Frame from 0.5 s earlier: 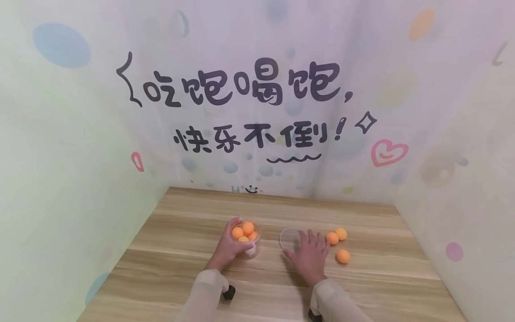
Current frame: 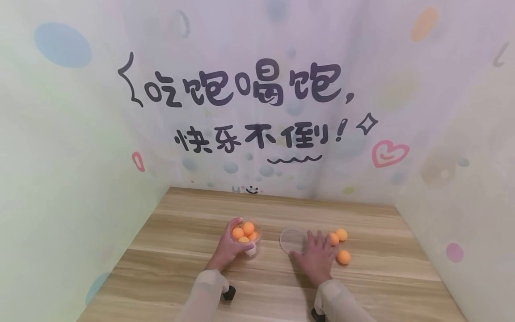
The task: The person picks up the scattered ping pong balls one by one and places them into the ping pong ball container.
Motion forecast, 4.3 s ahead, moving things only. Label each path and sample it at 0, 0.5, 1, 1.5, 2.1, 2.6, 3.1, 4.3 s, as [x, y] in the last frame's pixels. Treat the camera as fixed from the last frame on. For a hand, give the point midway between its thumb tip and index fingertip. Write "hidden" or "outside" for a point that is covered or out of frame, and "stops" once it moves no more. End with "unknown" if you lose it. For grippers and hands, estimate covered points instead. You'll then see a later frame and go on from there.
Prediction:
orange ping pong ball: [344, 258] [344, 258] [344, 258] [346, 256] [341, 253] hidden hidden [305, 246]
right hand: [299, 241] [303, 242] [308, 244] [313, 245] [309, 248] [306, 248] [305, 252] [298, 247]

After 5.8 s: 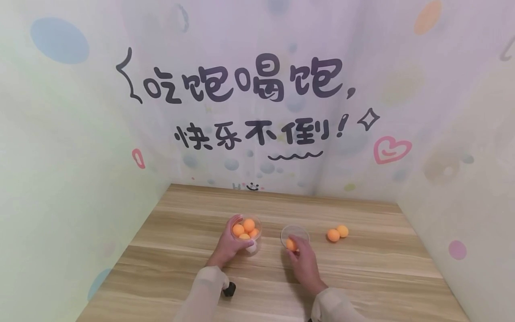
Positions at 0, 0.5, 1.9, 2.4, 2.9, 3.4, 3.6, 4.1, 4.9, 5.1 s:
orange ping pong ball: [291, 244] [285, 245] [268, 237] [264, 232] [260, 228] [256, 225] [255, 225] [255, 228] stops
right hand: [287, 243] [281, 244] [265, 235] [260, 228] [258, 223] [254, 222] stops

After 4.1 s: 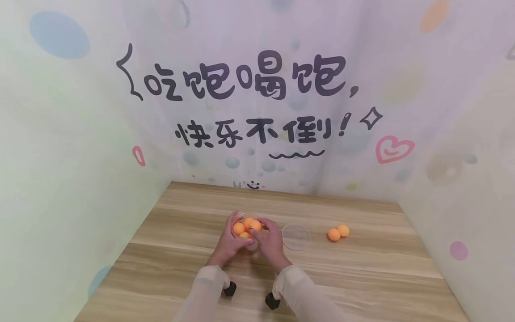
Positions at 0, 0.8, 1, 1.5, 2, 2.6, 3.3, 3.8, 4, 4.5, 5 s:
right hand: [253, 223] [254, 224] [254, 223] [254, 224] [257, 227] [266, 229] [274, 230] [275, 231] [275, 232] [275, 236] [278, 237]

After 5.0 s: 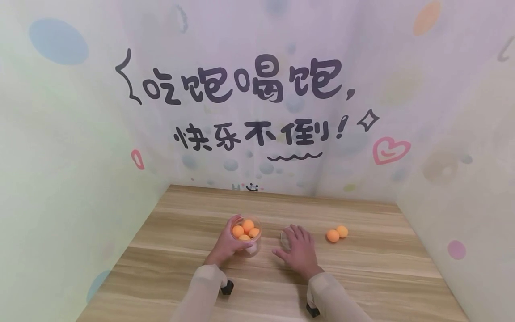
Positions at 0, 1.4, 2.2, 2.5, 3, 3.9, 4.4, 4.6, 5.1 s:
right hand: [277, 239] [292, 236] [302, 233] [305, 233] stops

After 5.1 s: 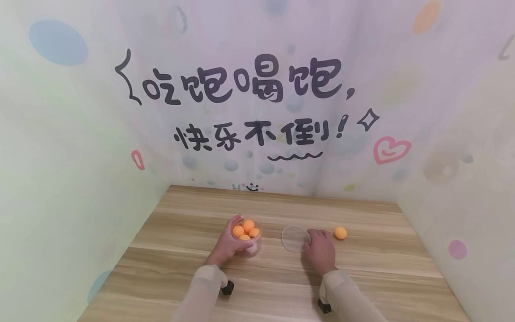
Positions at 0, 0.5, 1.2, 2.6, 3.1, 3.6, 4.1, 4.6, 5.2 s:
orange ping pong ball: hidden [308, 237] [304, 235] [289, 235] [283, 235] [274, 233] [266, 231] [260, 231] [253, 229]
right hand: [306, 235] [305, 236] [302, 233] [284, 235] [277, 234] [269, 231] [260, 229] [254, 227] [252, 227]

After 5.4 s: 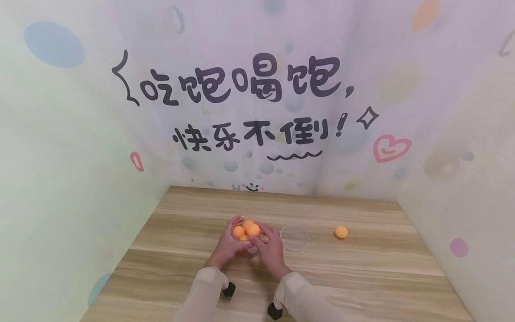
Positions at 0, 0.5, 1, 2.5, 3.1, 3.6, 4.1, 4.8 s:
right hand: [252, 229] [253, 230] [252, 232] [258, 236] [270, 237] [278, 238] [285, 237] [293, 236]

